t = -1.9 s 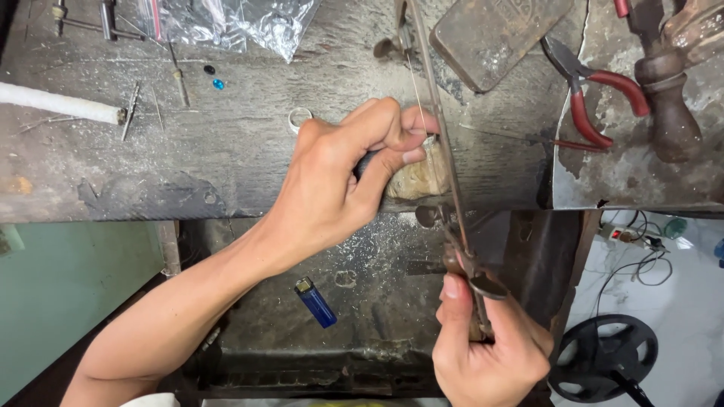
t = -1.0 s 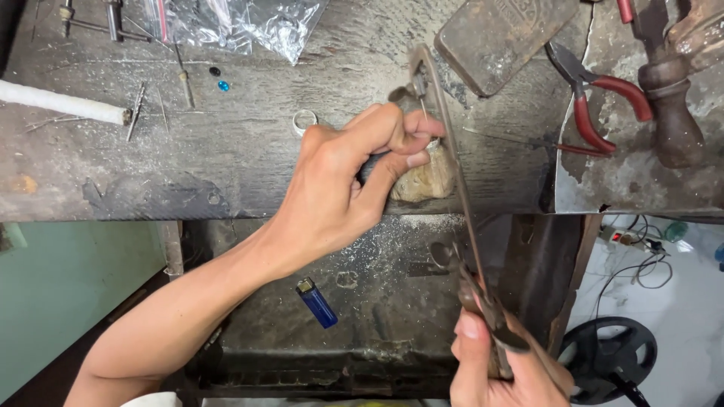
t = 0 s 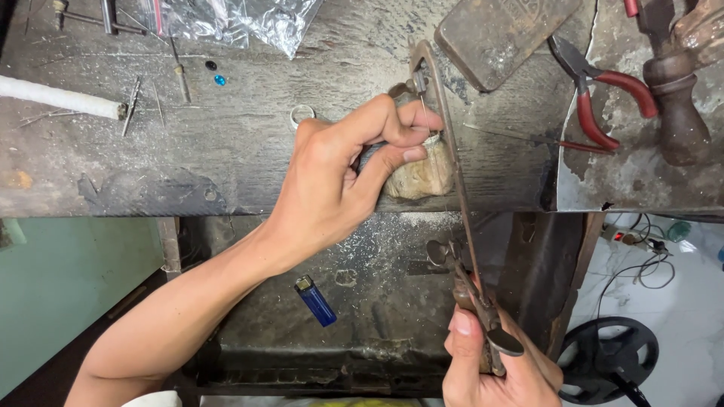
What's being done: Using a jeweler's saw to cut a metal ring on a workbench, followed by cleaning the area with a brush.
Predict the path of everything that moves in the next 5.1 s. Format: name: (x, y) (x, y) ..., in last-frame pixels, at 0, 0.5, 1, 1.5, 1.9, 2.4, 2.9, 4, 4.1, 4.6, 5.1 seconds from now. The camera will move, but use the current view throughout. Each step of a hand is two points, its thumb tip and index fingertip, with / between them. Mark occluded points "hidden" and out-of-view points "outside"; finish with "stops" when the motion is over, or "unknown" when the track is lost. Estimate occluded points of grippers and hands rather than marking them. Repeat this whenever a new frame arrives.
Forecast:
jeweler's saw: (466, 218) (459, 219) (455, 218) (446, 181) (450, 186) (469, 222) (468, 215) (444, 215) (440, 210) (456, 192) (454, 199)
left hand: (410, 140)/(391, 159) (407, 142)/(397, 156) (402, 145)/(390, 163) (396, 143)/(408, 148) (399, 144)/(407, 151) (400, 144)/(406, 156) (416, 144)/(388, 160) (401, 139)/(397, 166) (401, 140)/(397, 166) (392, 139)/(405, 154) (389, 139)/(400, 151)
right hand: (474, 311)/(473, 290) (473, 311)/(471, 287) (470, 308)/(472, 287) (461, 285)/(463, 266) (466, 291)/(467, 281) (483, 317)/(482, 294) (479, 311)/(479, 285) (473, 315)/(471, 282) (477, 303)/(471, 282) (470, 296)/(471, 275) (465, 295)/(471, 280)

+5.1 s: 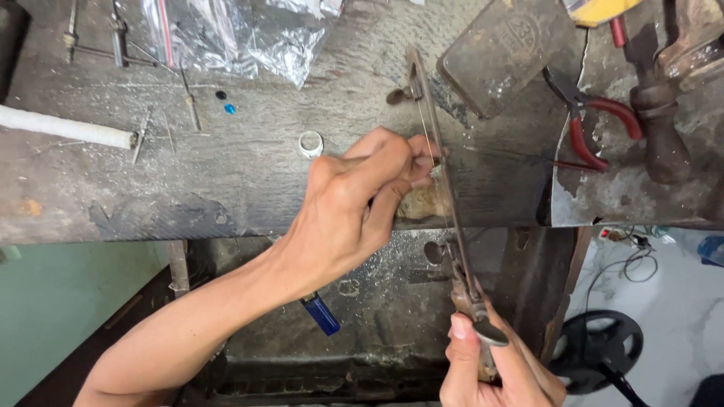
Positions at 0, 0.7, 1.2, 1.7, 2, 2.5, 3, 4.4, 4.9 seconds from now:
jeweler's saw: (456, 220) (464, 253) (482, 244) (474, 240) (474, 241) (470, 240) (459, 228) (480, 235) (476, 237)
left hand: (397, 171)/(408, 183) (409, 179)/(413, 194) (417, 178)/(410, 190) (427, 180)/(414, 183) (424, 176)/(403, 193) (412, 179)/(414, 188) (415, 179)/(417, 180) (428, 179)/(408, 191) (425, 181)/(412, 191)
right hand: (469, 312)/(473, 297) (481, 345)/(476, 323) (492, 351)/(489, 326) (487, 338)/(479, 313) (487, 340)/(482, 313) (483, 337)/(486, 315) (481, 322)/(482, 302) (495, 345)/(493, 315) (487, 321)/(484, 296)

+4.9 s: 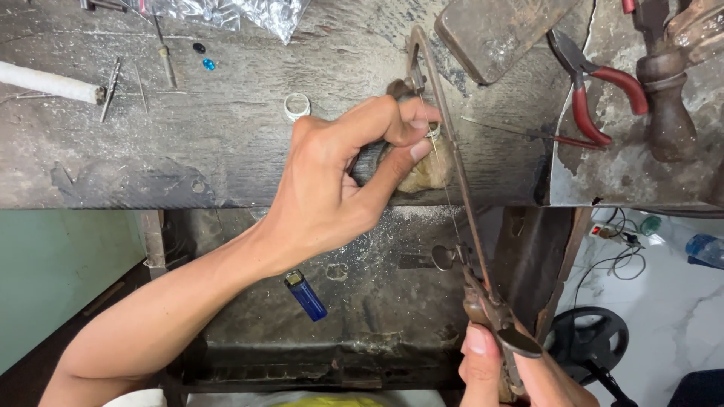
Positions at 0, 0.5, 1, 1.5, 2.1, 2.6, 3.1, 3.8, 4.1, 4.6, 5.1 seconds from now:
jeweler's saw: (471, 215) (461, 213) (468, 206) (477, 213) (482, 211) (470, 207) (464, 205) (449, 206) (458, 193) (460, 189) (464, 194)
left hand: (419, 146)/(405, 156) (420, 145)/(409, 154) (419, 149)/(403, 159) (418, 151)/(406, 161) (422, 152)/(412, 156) (414, 147)/(402, 152) (416, 148)/(404, 150) (408, 148)/(406, 147) (411, 151)/(403, 152) (399, 145)/(401, 149) (398, 147)/(402, 150)
right hand: (479, 302)/(477, 276) (485, 307)/(479, 284) (487, 325)/(482, 295) (486, 315)/(480, 293) (514, 330)/(510, 300) (498, 304)/(498, 275) (487, 298)/(488, 272) (473, 313)/(483, 271) (470, 304)/(473, 282) (467, 307)/(467, 282) (468, 316)/(467, 290)

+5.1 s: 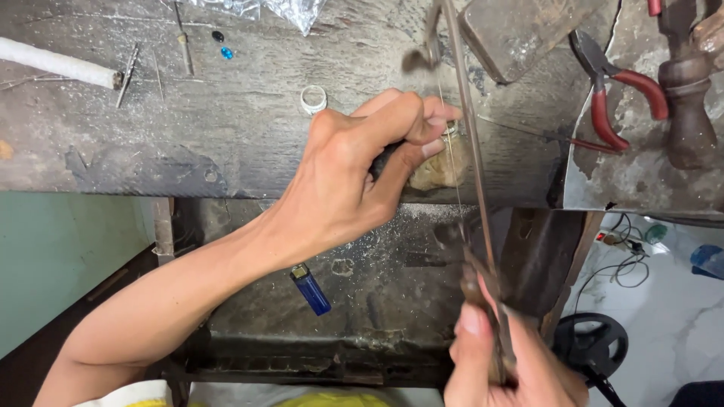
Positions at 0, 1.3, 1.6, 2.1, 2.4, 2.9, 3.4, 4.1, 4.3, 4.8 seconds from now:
jeweler's saw: (480, 191) (477, 197) (475, 196) (470, 160) (478, 186) (498, 196) (482, 191) (480, 194) (477, 199) (468, 184)
left hand: (417, 140)/(422, 143) (433, 140)/(414, 148) (432, 140)/(421, 145) (419, 141)/(422, 142) (419, 141)/(422, 141) (430, 140)/(418, 146) (430, 138)/(417, 145) (427, 142)/(417, 147) stops
right hand: (480, 313)/(478, 287) (487, 313)/(487, 280) (486, 311)/(489, 289) (472, 282)/(479, 260) (484, 305)/(479, 282) (490, 320)/(475, 301) (493, 311)/(490, 280) (497, 314)/(491, 284) (497, 313)/(493, 284) (492, 296)/(490, 271)

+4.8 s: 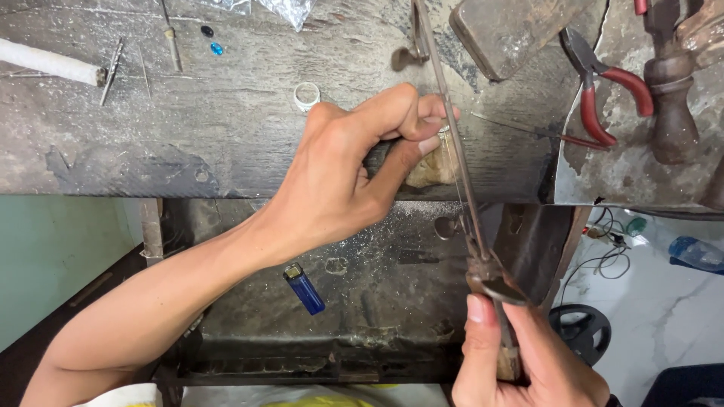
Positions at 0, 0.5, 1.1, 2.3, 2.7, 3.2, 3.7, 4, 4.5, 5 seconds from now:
jeweler's saw: (465, 182) (473, 191) (481, 200) (484, 192) (478, 196) (473, 189) (478, 194) (476, 192) (474, 196) (474, 198)
left hand: (426, 144)/(411, 149) (432, 140)/(417, 146) (431, 141)/(419, 148) (433, 139)/(421, 144) (435, 141)/(425, 153) (425, 145)/(423, 151) (421, 148)/(422, 152) (426, 145)/(424, 149) (433, 143)/(422, 153) (442, 141)/(430, 138)
right hand: (490, 293)/(487, 268) (494, 312)/(490, 289) (493, 309)/(493, 286) (496, 310)/(493, 279) (496, 312)/(493, 280) (497, 303)/(494, 275) (488, 287)/(487, 262) (495, 305)/(491, 283) (502, 316)/(493, 281) (499, 306)/(494, 283)

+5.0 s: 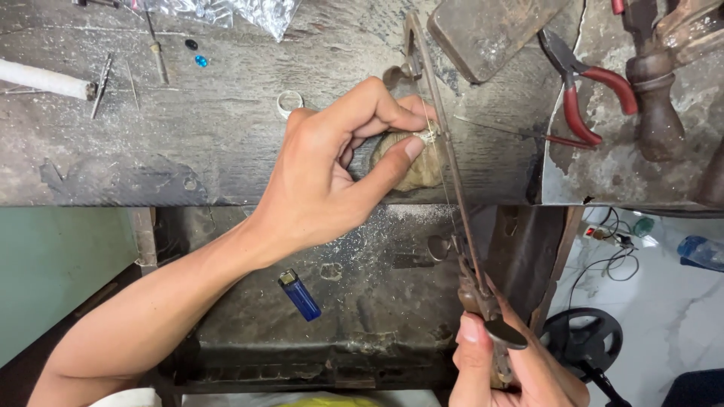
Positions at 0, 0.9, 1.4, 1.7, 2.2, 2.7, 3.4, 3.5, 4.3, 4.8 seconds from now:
jeweler's saw: (459, 199) (466, 191) (459, 194) (458, 195) (458, 196) (449, 184) (451, 181) (458, 200) (461, 195) (455, 194)
left hand: (417, 143)/(404, 141) (414, 140)/(388, 149) (411, 144)/(385, 151) (406, 149)/(383, 159) (409, 148)/(384, 163) (404, 150)/(393, 162) (403, 149)/(392, 163) (402, 150)/(389, 163) (411, 142)/(383, 151) (401, 146)/(394, 152)
right hand: (486, 308)/(482, 284) (478, 306)/(477, 279) (477, 307)/(478, 281) (476, 308)/(477, 284) (474, 307)/(473, 281) (469, 294)/(475, 273) (470, 298)/(475, 275) (478, 306)/(476, 281) (477, 303)/(479, 274) (474, 300)/(477, 275)

